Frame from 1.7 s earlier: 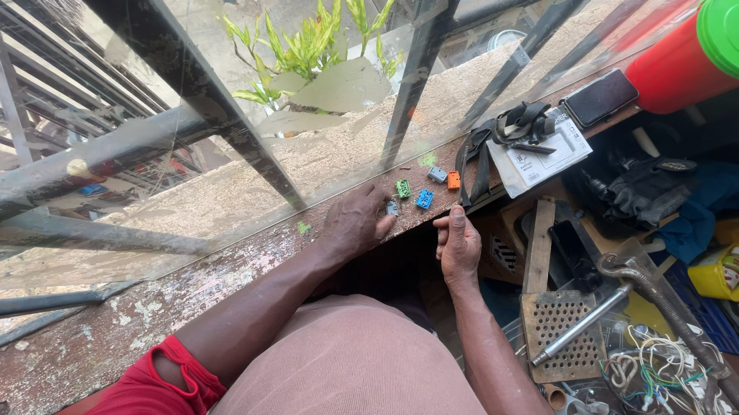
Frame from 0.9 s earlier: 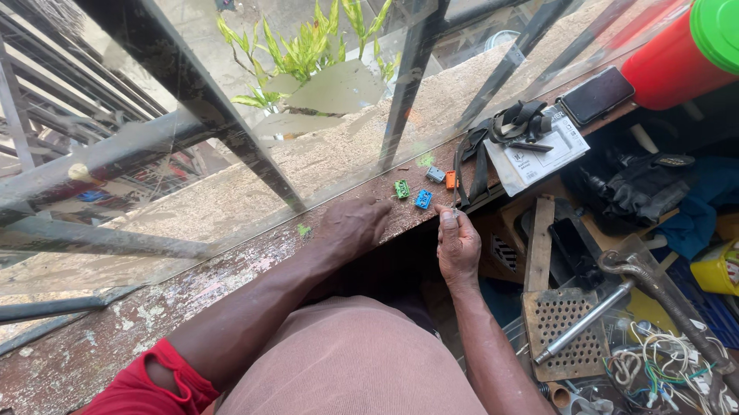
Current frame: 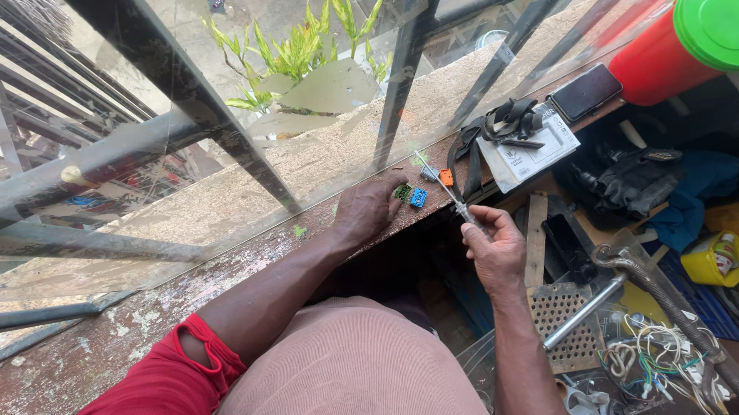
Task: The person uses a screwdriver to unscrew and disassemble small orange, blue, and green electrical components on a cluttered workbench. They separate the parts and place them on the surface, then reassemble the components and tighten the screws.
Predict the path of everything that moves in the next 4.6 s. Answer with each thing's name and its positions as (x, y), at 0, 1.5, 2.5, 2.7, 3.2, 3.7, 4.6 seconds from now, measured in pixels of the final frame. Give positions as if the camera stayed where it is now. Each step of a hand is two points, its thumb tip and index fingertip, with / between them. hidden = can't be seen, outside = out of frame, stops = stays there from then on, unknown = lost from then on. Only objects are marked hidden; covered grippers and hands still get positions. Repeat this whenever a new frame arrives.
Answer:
clear-handled screwdriver: (455, 202) (440, 216) (484, 199) (469, 205) (461, 208) (466, 208) (455, 191)
left hand: (400, 200)/(403, 179) (403, 207)/(417, 182) (400, 207)/(394, 176) (398, 209)/(390, 173) (392, 204)/(389, 181) (402, 210)/(385, 179) (388, 200)/(389, 186)
right hand: (464, 226)/(471, 212) (479, 202)/(457, 212) (485, 191)/(481, 192) (455, 198)/(471, 193) (438, 205)/(442, 195) (441, 201)/(450, 190) (435, 189)/(444, 179)

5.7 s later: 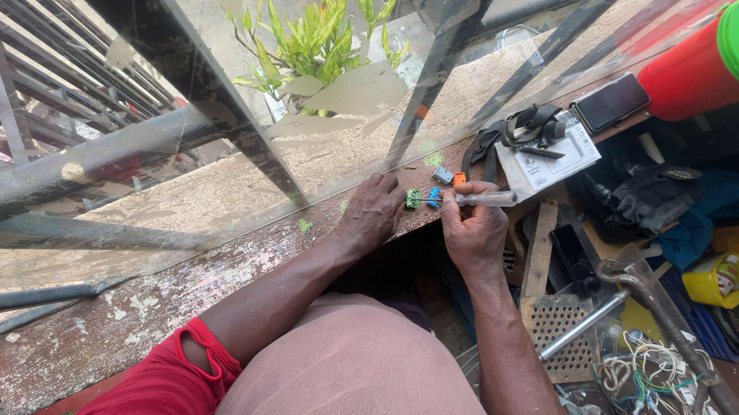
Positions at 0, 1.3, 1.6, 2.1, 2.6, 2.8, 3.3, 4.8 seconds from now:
clear-handled screwdriver: (468, 199) (473, 182) (468, 196) (485, 185) (473, 192) (470, 193) (474, 195) (454, 159)
left hand: (403, 205)/(400, 196) (403, 197)/(399, 189) (406, 197)/(408, 184) (408, 209)/(400, 195) (408, 209)/(409, 192) (415, 216)/(408, 187) (419, 220)/(415, 196) (412, 208)/(426, 184)
right hand: (446, 194)/(457, 188) (451, 181)/(461, 173) (446, 194)/(454, 186) (458, 184)/(469, 175) (446, 188)/(458, 179) (444, 191)/(454, 181) (450, 193)/(459, 183) (431, 175)/(441, 160)

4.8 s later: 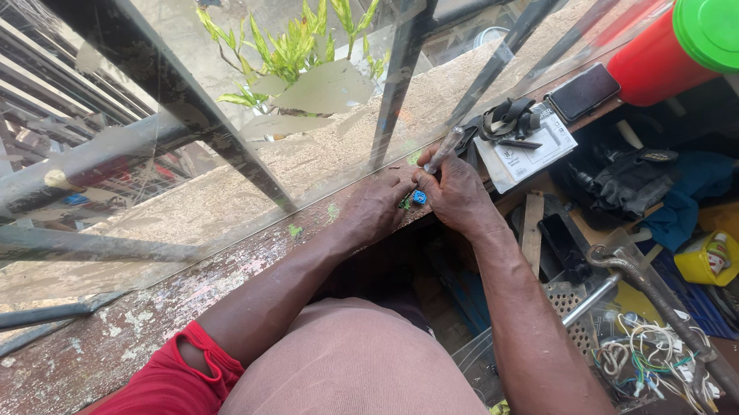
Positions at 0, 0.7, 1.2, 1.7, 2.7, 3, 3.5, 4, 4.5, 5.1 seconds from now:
clear-handled screwdriver: (438, 158) (435, 149) (436, 144) (436, 145) (456, 202) (495, 207) (490, 214) stops
left hand: (402, 208)/(414, 185) (422, 191)/(418, 189) (423, 190)/(418, 186) (422, 190)/(415, 189) (413, 217)/(418, 183) (403, 211)/(413, 169) (378, 215)/(390, 185) (356, 205)/(376, 178) (386, 213)/(381, 202) (384, 198)/(376, 198)
right hand: (416, 174)/(425, 159) (428, 199)/(431, 190) (414, 211)/(413, 201) (417, 208)/(421, 207) (443, 193)/(443, 190) (503, 191)/(495, 192) (492, 199)/(488, 199) (484, 201)/(478, 202) stops

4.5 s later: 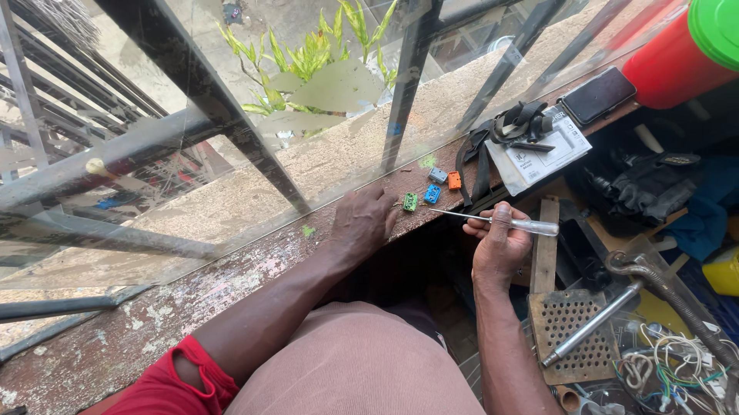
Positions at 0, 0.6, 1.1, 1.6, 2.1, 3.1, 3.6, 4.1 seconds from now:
clear-handled screwdriver: (497, 220) (496, 217) (500, 218) (460, 200) (434, 202) (459, 200) (418, 204) (411, 207)
green terminal block: (410, 202) (410, 202) (410, 202) (410, 202) (423, 202) (446, 201) (408, 205) (396, 207)
left hand: (397, 214)/(392, 203) (394, 199)/(387, 199) (399, 202)/(397, 191) (387, 205)/(393, 177) (370, 201)/(377, 191) (408, 197)/(409, 188) (385, 213)/(389, 193) (370, 217)/(360, 210)
right hand: (504, 205)/(498, 207) (498, 203)/(494, 205) (501, 206)/(499, 205) (443, 201)/(446, 197) (422, 212)/(432, 200) (439, 211)/(449, 197) (395, 221)/(418, 204) (390, 220)/(407, 209)

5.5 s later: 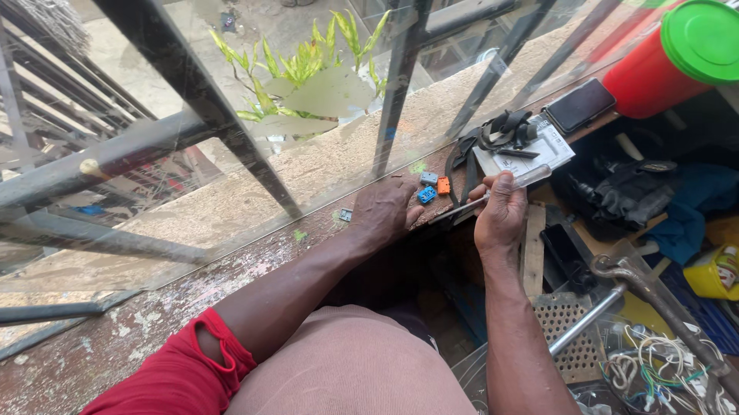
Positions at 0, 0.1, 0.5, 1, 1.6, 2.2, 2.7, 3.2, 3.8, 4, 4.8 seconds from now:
clear-handled screwdriver: (494, 193) (504, 189) (483, 198) (479, 202) (478, 204) (477, 195) (470, 175) (470, 172) (468, 175) stops
left hand: (425, 210)/(409, 193) (425, 207)/(414, 194) (425, 215)/(412, 190) (423, 216)/(413, 196) (422, 214)/(419, 197) (421, 213)/(422, 197) (418, 214)/(422, 197) (417, 214)/(408, 211) stops
right hand: (508, 174)/(490, 177) (510, 173)/(496, 175) (483, 185)/(475, 185) (471, 189)/(469, 190) (475, 193)/(470, 193) (470, 185)/(462, 190) (468, 164)/(461, 170) (461, 166)/(456, 169) (458, 166)/(453, 170) stops

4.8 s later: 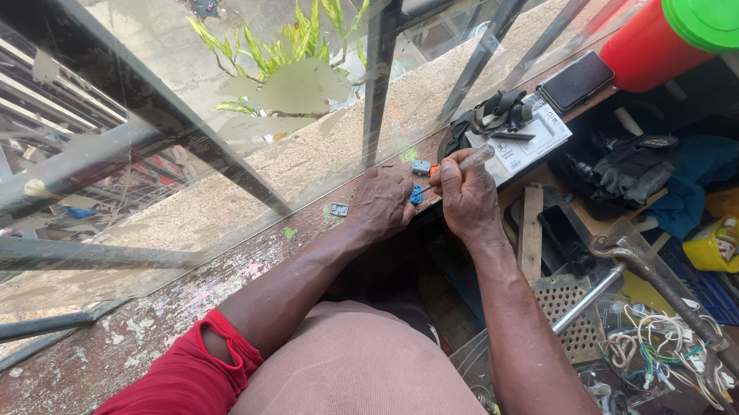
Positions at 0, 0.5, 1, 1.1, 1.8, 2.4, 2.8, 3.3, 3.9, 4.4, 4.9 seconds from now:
clear-handled screwdriver: (461, 168) (459, 148) (456, 153) (455, 153) (460, 147) (455, 159) (456, 161) (458, 160) (457, 162) (457, 164) (464, 157)
left hand: (407, 202)/(400, 200) (412, 202)/(404, 198) (405, 204)/(397, 199) (406, 195)/(399, 196) (413, 196)/(404, 196) (399, 189)/(390, 199) (402, 202)/(394, 201) (395, 198)/(383, 198) (398, 203)/(390, 204) (406, 198)/(398, 198) (404, 201)/(393, 199)
right hand: (448, 160)/(443, 164) (448, 137)/(448, 143) (439, 148)/(441, 150) (438, 150)/(440, 152) (450, 137)/(447, 143) (441, 151)/(444, 152) (442, 153)/(446, 154) (444, 153)/(447, 153) (444, 155)/(446, 154) (441, 155)/(446, 154) (454, 146)/(455, 147)

